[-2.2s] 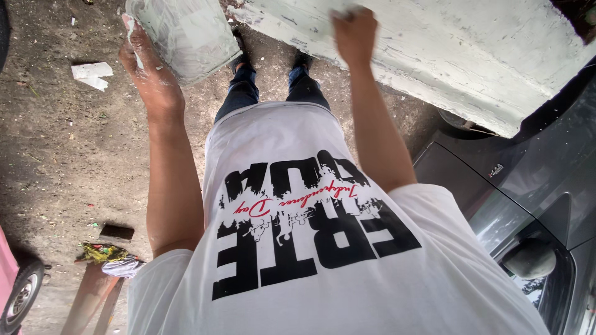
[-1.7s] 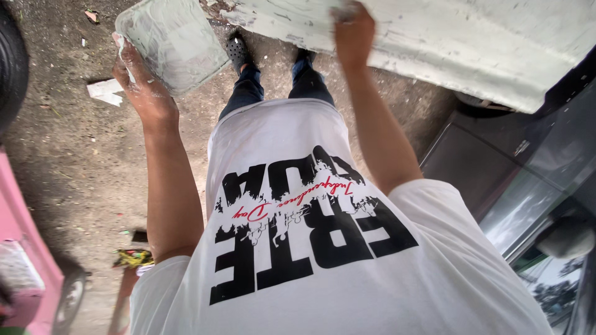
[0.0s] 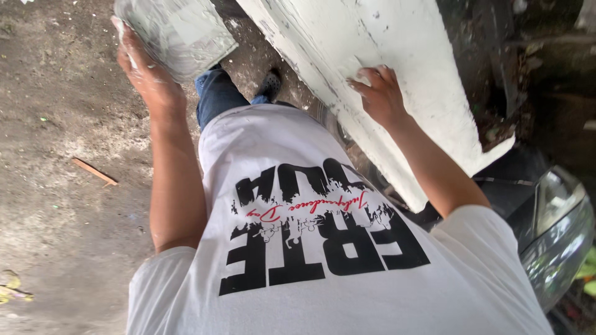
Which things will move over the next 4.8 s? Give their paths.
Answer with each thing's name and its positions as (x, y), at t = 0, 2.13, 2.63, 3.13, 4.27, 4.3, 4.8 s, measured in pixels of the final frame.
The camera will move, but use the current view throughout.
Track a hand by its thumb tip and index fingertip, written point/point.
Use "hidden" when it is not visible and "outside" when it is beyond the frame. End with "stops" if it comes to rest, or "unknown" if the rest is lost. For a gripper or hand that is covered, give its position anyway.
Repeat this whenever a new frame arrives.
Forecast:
square putty-covered mixing tray: (177, 30) (145, 66) (153, 64) (144, 82) (169, 74) (170, 76) (169, 65)
small flat putty spreader: (354, 71) (286, 27) (283, 27) (281, 26) hidden hidden (302, 48)
left hand: (126, 35)/(122, 15) (105, 88)/(113, 66) (114, 90)/(121, 71) (99, 102)/(109, 79) (124, 87)/(138, 75) (126, 86)/(140, 75) (127, 83)/(132, 65)
right hand: (367, 85)/(350, 79) (298, 44)/(284, 38) unknown

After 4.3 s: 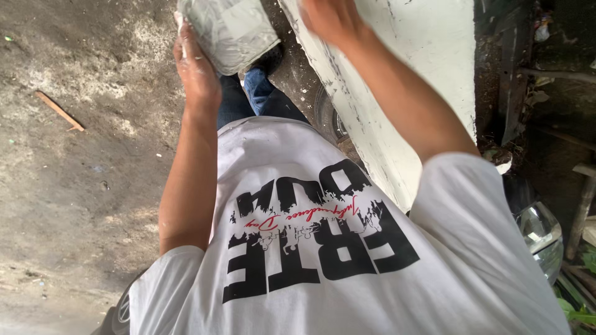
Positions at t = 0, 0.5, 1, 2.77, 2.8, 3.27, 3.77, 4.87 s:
square putty-covered mixing tray: (230, 28) (232, 17) (234, 25) (214, 43) (215, 43) (216, 33) (210, 37) (309, 58)
small flat putty spreader: hidden (372, 40) (377, 35) hidden hidden (359, 57) hidden (455, 115)
left hand: (184, 25)/(199, 18) (187, 22)/(192, 5) (192, 29)/(198, 16) (169, 51)/(183, 32) (170, 51)/(184, 32) (173, 43)/(186, 25) (165, 44)/(181, 25) (280, 47)/(287, 32)

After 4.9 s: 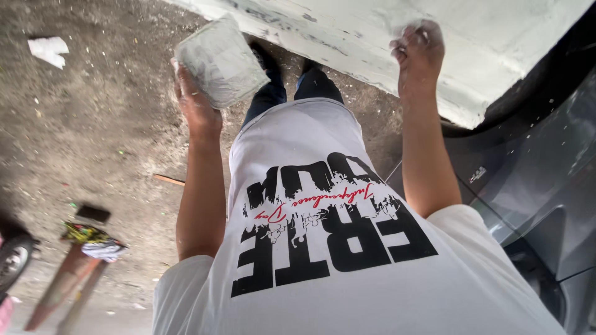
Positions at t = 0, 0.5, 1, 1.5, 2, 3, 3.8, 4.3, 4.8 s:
square putty-covered mixing tray: (221, 63) (326, 72) (296, 64) (274, 68) (222, 55) (208, 31) (183, 27) (183, 27) (184, 22)
small flat putty spreader: (399, 25) (372, 81) (355, 58) (319, 66) (287, 5) hidden outside outside (304, 22)
left hand: (181, 72)/(189, 54) (291, 55)/(300, 43) (258, 59)/(262, 50) (231, 61)/(240, 48) (175, 58)/(180, 47) (185, 30)/(172, 28) (159, 39)/(155, 37) (152, 30)/(166, 36) (155, 24)/(161, 17)
right hand: (404, 28)/(411, 26) (371, 83)/(372, 77) (378, 69)/(370, 65) (326, 61)/(320, 60) (297, 13)/(303, 6) outside outside outside (316, 38)/(296, 27)

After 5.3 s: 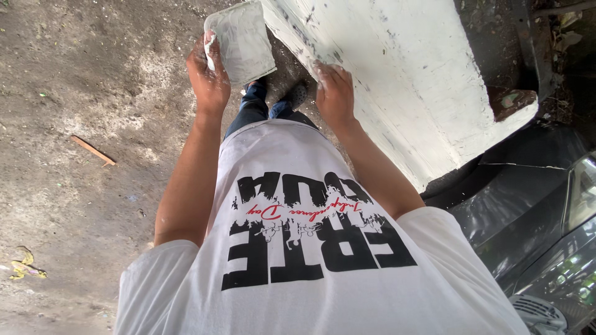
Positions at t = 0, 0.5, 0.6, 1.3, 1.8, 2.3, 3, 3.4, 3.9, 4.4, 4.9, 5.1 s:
square putty-covered mixing tray: (240, 44) (246, 41) (248, 40) (262, 39) (265, 39) (265, 40) (259, 12) (269, 10) (262, 14) (261, 14) (265, 12) (268, 12)
small flat putty spreader: (324, 65) (328, 50) (332, 46) (328, 48) (324, 41) (324, 41) (341, 49) (353, 64) (337, 81) (343, 70) (352, 53) (337, 67)
left hand: (213, 39)/(221, 49) (220, 37)/(227, 40) (222, 36)/(229, 41) (233, 33)/(240, 37) (238, 32)/(243, 34) (235, 32)/(240, 44) (231, 25)/outside (246, 11)/outside outside outside outside outside
right hand: (323, 75)/(315, 58) (323, 75)/(320, 54) (323, 74)/(317, 55) (316, 74)/(315, 52) (315, 67)/(311, 44) (308, 65)/(306, 47) (326, 75)/(325, 57) (339, 89)/(339, 77) (328, 99)/(329, 81) (333, 91)/(334, 75) (334, 86)/(337, 71) (328, 77)/(329, 68)

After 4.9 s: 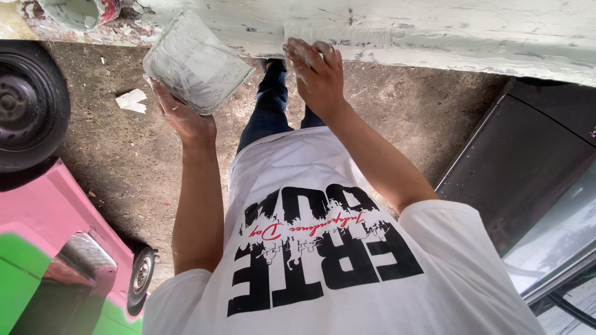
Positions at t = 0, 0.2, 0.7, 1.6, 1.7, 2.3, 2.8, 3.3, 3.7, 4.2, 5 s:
square putty-covered mixing tray: (197, 63) (197, 63) (193, 63) (182, 65) (182, 63) (181, 62) (177, 67) (176, 68) (176, 66) (177, 70) (175, 65)
small flat putty spreader: (298, 34) (292, 61) (286, 34) (276, 47) (278, 21) (265, 42) (258, 55) (256, 35) (249, 46) (239, 15) outside
left hand: (152, 84)/(159, 59) (152, 85)/(160, 58) (148, 84)/(157, 57) (135, 88)/(146, 60) (134, 88)/(145, 60) (135, 85)/(145, 60) (132, 92)/(142, 66) stops
right hand: (303, 80)/(291, 67) (290, 76)/(281, 70) (292, 77)/(277, 63) (280, 60)/(267, 56) (285, 58)/(265, 44) (260, 64)/(249, 57) (256, 82)/(244, 75) (263, 54)/(241, 52) (249, 63)/(231, 56) (245, 46)/(224, 38) outside

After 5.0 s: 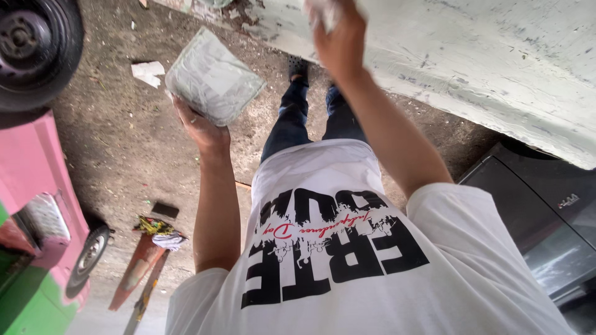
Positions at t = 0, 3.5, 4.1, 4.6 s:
square putty-covered mixing tray: (214, 76) (240, 75) (246, 76) (243, 72)
small flat putty spreader: (321, 11) (356, 21) (328, 35) (344, 30)
left hand: (175, 99)/(182, 74) (196, 85)/(206, 66) (206, 82)/(214, 66) (200, 83)/(209, 65)
right hand: (317, 12)/(315, 4) (367, 15)/(366, 13) (343, 37)/(346, 35) (353, 27)/(351, 28)

